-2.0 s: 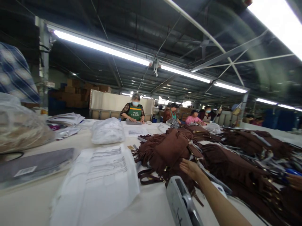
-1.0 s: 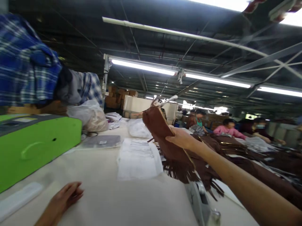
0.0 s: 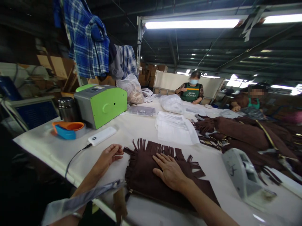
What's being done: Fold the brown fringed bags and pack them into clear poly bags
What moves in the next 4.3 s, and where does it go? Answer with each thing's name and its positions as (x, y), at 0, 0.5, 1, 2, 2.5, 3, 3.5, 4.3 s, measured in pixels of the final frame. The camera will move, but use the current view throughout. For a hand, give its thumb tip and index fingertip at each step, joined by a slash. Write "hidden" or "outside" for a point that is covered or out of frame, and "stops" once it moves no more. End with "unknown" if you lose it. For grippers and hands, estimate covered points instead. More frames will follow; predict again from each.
brown fringed bag with strap and tag: (163, 176) (176, 177) (174, 168) (170, 158) (176, 145) (173, 168) (170, 171) (165, 165)
left hand: (121, 146)/(122, 148) (126, 171)/(131, 158) (150, 186)/(157, 163) (140, 161)/(149, 152) (141, 131)/(141, 131) (138, 166)/(146, 167) (129, 184)/(135, 179) (137, 156)/(134, 153)
right hand: (154, 171)/(153, 157) (204, 168)/(205, 173) (185, 152)/(196, 160) (204, 165)/(191, 158) (207, 133)/(210, 135) (213, 189)/(196, 177) (173, 163)/(171, 146) (141, 151)/(133, 145)

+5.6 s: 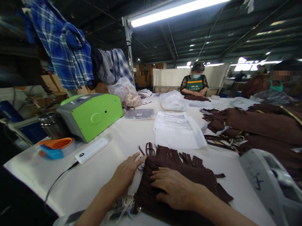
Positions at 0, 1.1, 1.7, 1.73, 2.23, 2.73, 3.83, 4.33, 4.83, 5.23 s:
brown fringed bag with strap and tag: (177, 187) (176, 187) (179, 187) (178, 187) (178, 187) (179, 189) (175, 179) (175, 179) (173, 179) (168, 180)
left hand: (131, 170)/(145, 159) (141, 166)/(144, 167) (148, 153)/(150, 151) (146, 157)/(148, 152) (152, 178)/(153, 160) (162, 191)/(161, 167) (173, 191)/(203, 192) (183, 193)/(194, 183) (194, 189)/(192, 170) (169, 159)/(171, 151)

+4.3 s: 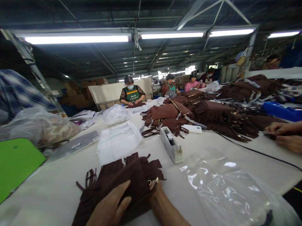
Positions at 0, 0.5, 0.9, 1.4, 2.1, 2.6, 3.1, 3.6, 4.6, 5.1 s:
brown fringed bag with strap and tag: (119, 188) (120, 189) (115, 195) (113, 199) (116, 197) (109, 202) (114, 199) (115, 198) (116, 194) (119, 184)
left hand: (123, 195)/(130, 178) (136, 183)/(133, 169) (108, 175)/(113, 166) (80, 194)/(87, 179) (98, 205)/(96, 190) unknown

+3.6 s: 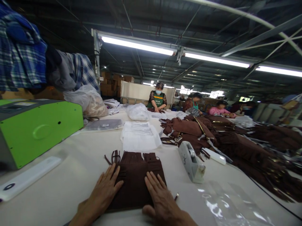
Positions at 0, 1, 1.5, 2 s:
brown fringed bag with strap and tag: (137, 182) (138, 180) (139, 172) (137, 173)
left hand: (120, 181)/(119, 168) (122, 200)/(128, 180) unknown
right hand: (144, 208)/(145, 178) (152, 189)/(151, 174) (157, 161)/(154, 163) unknown

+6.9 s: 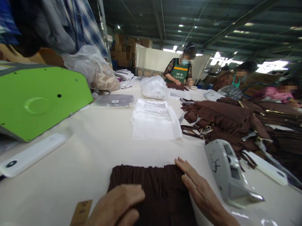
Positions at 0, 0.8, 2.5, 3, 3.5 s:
brown fringed bag with strap and tag: (151, 198) (150, 207) (148, 215) (151, 210) (153, 207)
left hand: (131, 205)/(139, 184) (167, 175)/(173, 163) (112, 173)/(121, 163) (91, 194)/(103, 187) (76, 220)/(77, 212)
right hand: (181, 178)/(175, 163) (180, 181)/(178, 180) unknown

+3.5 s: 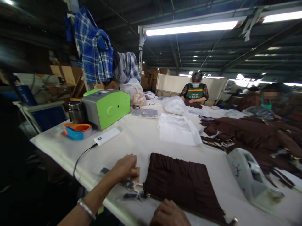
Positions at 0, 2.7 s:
right hand: outside (161, 189)/(165, 188)

